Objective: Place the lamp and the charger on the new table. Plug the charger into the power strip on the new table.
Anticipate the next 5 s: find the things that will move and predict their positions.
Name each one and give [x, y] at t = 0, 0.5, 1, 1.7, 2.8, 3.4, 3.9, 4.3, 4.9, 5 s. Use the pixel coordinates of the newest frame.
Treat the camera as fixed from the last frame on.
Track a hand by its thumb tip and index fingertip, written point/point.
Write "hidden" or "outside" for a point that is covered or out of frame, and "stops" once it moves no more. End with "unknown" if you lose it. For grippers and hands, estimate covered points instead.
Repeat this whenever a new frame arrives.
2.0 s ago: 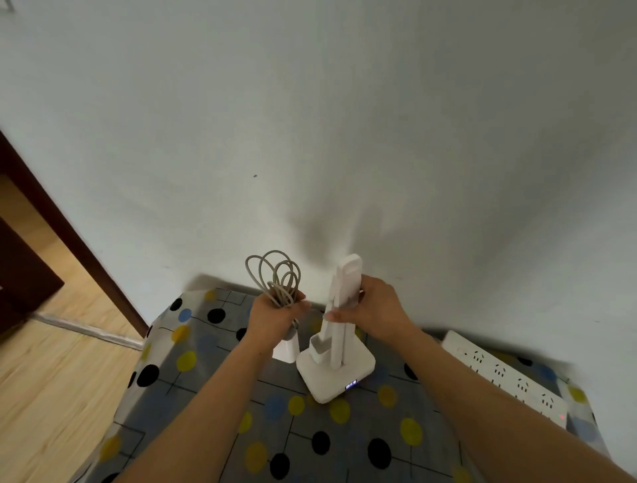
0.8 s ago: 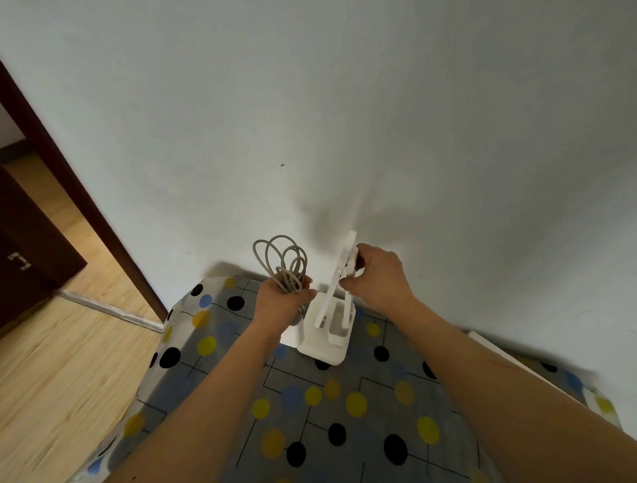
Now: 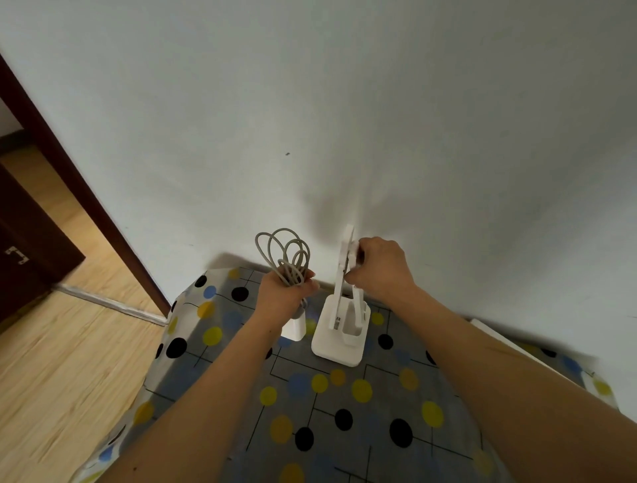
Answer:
white charger with cable: [290, 281] [297, 301] [394, 340] [430, 382] [484, 368] [520, 332] [568, 362] [566, 380] [524, 388] [522, 392]
left hand: [316, 283]/[313, 276] [328, 313]/[322, 306] [432, 360]/[423, 348] [464, 367]/[443, 365] [430, 335]/[423, 332] [496, 351]/[497, 347] [490, 373]/[483, 342] [556, 424]/[514, 345] [419, 375]/[418, 371] [435, 380]/[428, 363]
right hand: [345, 274]/[355, 265] [359, 289]/[367, 257] [447, 360]/[441, 346] [465, 396]/[458, 391] [491, 355]/[500, 373] [561, 287]/[534, 294] [632, 326]/[620, 331] [613, 353]/[607, 356] [588, 361]/[597, 362] [579, 360]/[589, 361]

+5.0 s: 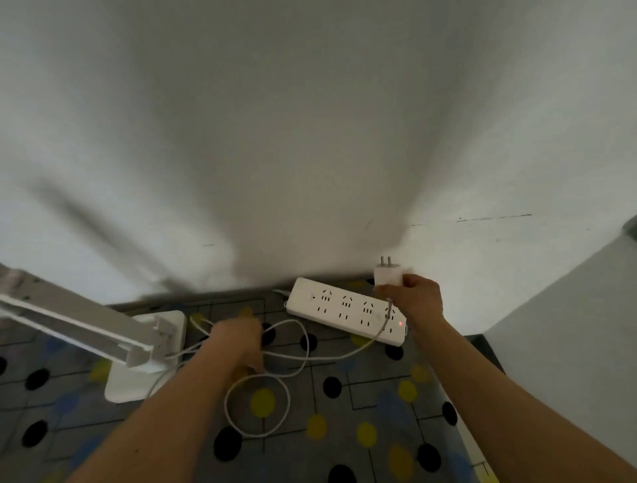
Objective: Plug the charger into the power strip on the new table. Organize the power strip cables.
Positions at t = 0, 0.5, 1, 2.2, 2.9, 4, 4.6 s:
white charger with cable: [338, 339] [352, 329] [355, 330] [350, 324] [345, 326] [255, 358] [258, 375]
white power strip: [346, 312] [354, 311] [350, 311] [349, 307] [348, 306] [327, 324] [327, 324]
left hand: [260, 365]/[253, 348] [305, 309]/[318, 298] [331, 329]/[335, 320] [326, 313]/[330, 311] [317, 317]/[322, 309] [205, 323]/[222, 317] [148, 394]/[151, 373]
right hand: [375, 287]/[387, 283] [376, 291]/[383, 274] [383, 303]/[378, 287] [381, 292]/[372, 285] [371, 299]/[368, 294] [267, 320]/[261, 305] [207, 361]/[213, 367]

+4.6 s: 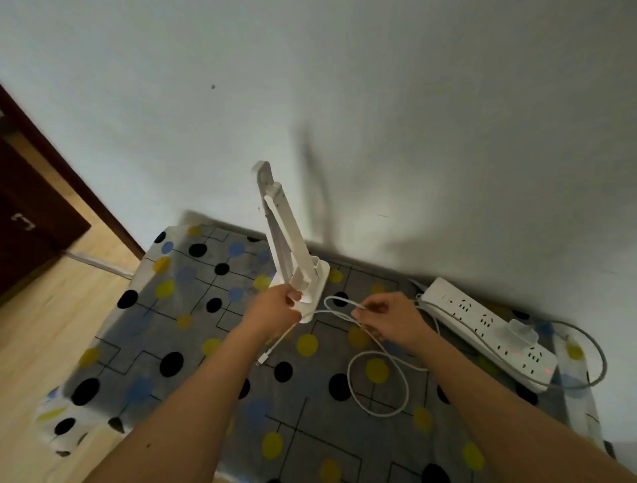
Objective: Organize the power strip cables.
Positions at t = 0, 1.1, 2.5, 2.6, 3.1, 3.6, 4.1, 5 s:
white charger with cable: [388, 344] [402, 310] [395, 327] [398, 329] [410, 320] [430, 314] [432, 310] [443, 298]
left hand: [295, 315]/[300, 300] [372, 223]/[380, 255] [374, 289]/[386, 292] [390, 304]/[401, 308] [414, 295]/[416, 257] [418, 241]/[418, 264] [445, 254]/[435, 265] [444, 253]/[433, 258]
right hand: [353, 310]/[355, 318] [469, 321]/[467, 304] [458, 331]/[449, 323] [447, 323]/[440, 319] [452, 321]/[443, 315] [496, 304]/[486, 294] [479, 250]/[473, 263] [489, 262]/[494, 271]

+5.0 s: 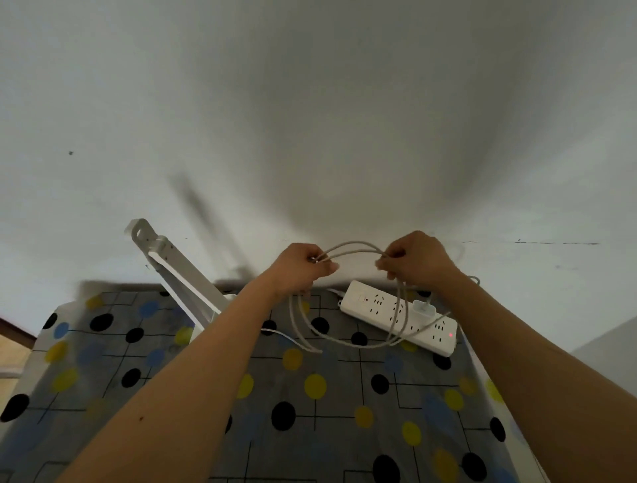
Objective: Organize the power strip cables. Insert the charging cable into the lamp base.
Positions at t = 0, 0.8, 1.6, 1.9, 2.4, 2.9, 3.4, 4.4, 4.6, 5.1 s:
white charger with cable: [356, 299] [415, 302] [421, 322] [427, 315] [426, 317] [426, 317] [422, 317] [429, 321] [430, 315] [427, 314]
left hand: [337, 262]/[330, 269] [379, 266]/[387, 272] [388, 288]/[371, 307] [383, 286]/[371, 294] [313, 275]/[308, 285] [219, 332]/[210, 345] [223, 381]/[222, 379] [230, 331]/[200, 336] [233, 298]/[204, 294] [196, 284]/[191, 287]
right hand: [375, 260]/[381, 266] [470, 270]/[473, 266] [476, 287]/[471, 281] [476, 258]/[470, 255] [344, 298]/[339, 302] [258, 340]/[250, 345] [243, 350]/[230, 350] [271, 322]/[291, 334] [268, 320]/[285, 330] [265, 314]/[267, 322]

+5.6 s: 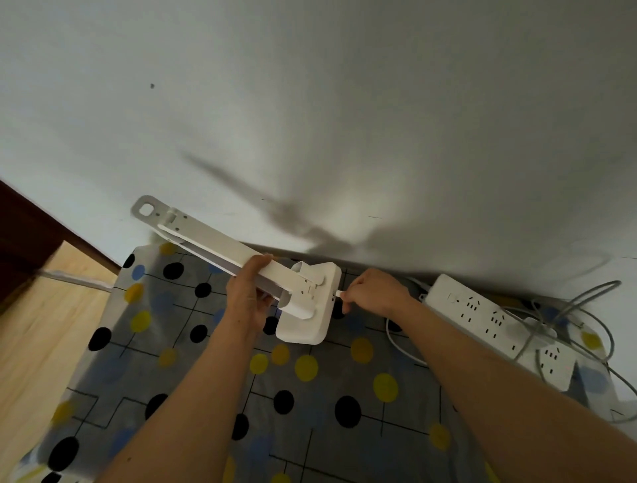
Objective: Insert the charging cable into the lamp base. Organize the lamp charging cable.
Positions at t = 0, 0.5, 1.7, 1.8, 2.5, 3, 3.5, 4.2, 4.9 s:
white folding desk lamp: [259, 271] [265, 271] [297, 269] [299, 269] [308, 277] stops
white charger with cable: [535, 332] [534, 332] [539, 333] [541, 334] [534, 339] [534, 339] [552, 339] [563, 293] [520, 302]
left hand: [272, 259]/[269, 259] [305, 287]/[299, 273] [331, 302]/[314, 277] [331, 303]/[313, 276] [325, 308]/[301, 309] [535, 368]/[513, 308] [529, 340]/[541, 321] [559, 246]/[557, 249] [496, 261]/[500, 270]
right hand: [342, 304]/[343, 310] [344, 304]/[346, 314] [350, 300]/[362, 309] [353, 294]/[363, 304] [423, 292]/[416, 292] [602, 340]/[622, 336] [593, 390]/[608, 386] outside [591, 298]/[590, 278]

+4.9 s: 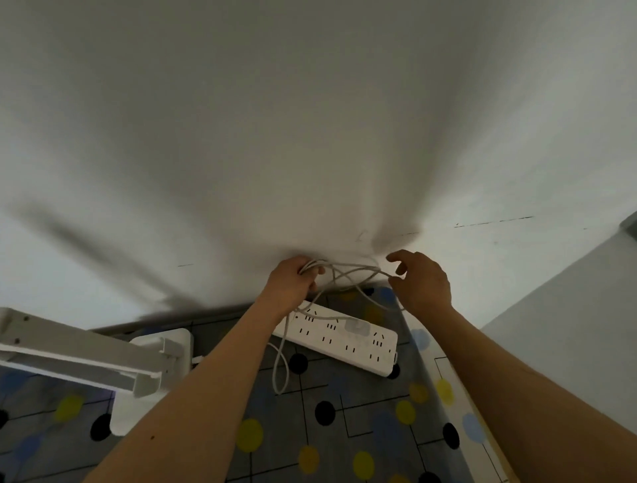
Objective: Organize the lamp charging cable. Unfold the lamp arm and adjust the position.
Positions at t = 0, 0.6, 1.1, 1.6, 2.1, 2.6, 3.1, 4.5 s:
white charger with cable: [340, 299] [337, 317] [340, 318] [340, 301] [339, 290] [311, 305] stops
white power strip: [336, 337] [338, 338] [338, 338] [337, 316] [338, 308] [322, 320] stops
left hand: [312, 269]/[320, 274] [291, 294]/[294, 291] [286, 296]/[293, 289] [286, 303]/[283, 291] [298, 288]/[281, 287] [257, 276]/[253, 281] [104, 316]/[114, 315] [73, 362]/[73, 323]
right hand: [391, 274]/[387, 257] [380, 336]/[375, 324] [363, 341]/[372, 313] [376, 344]/[381, 288] [384, 319]/[405, 278] [353, 293]/[344, 291] [167, 302]/[154, 307] [60, 348]/[79, 315]

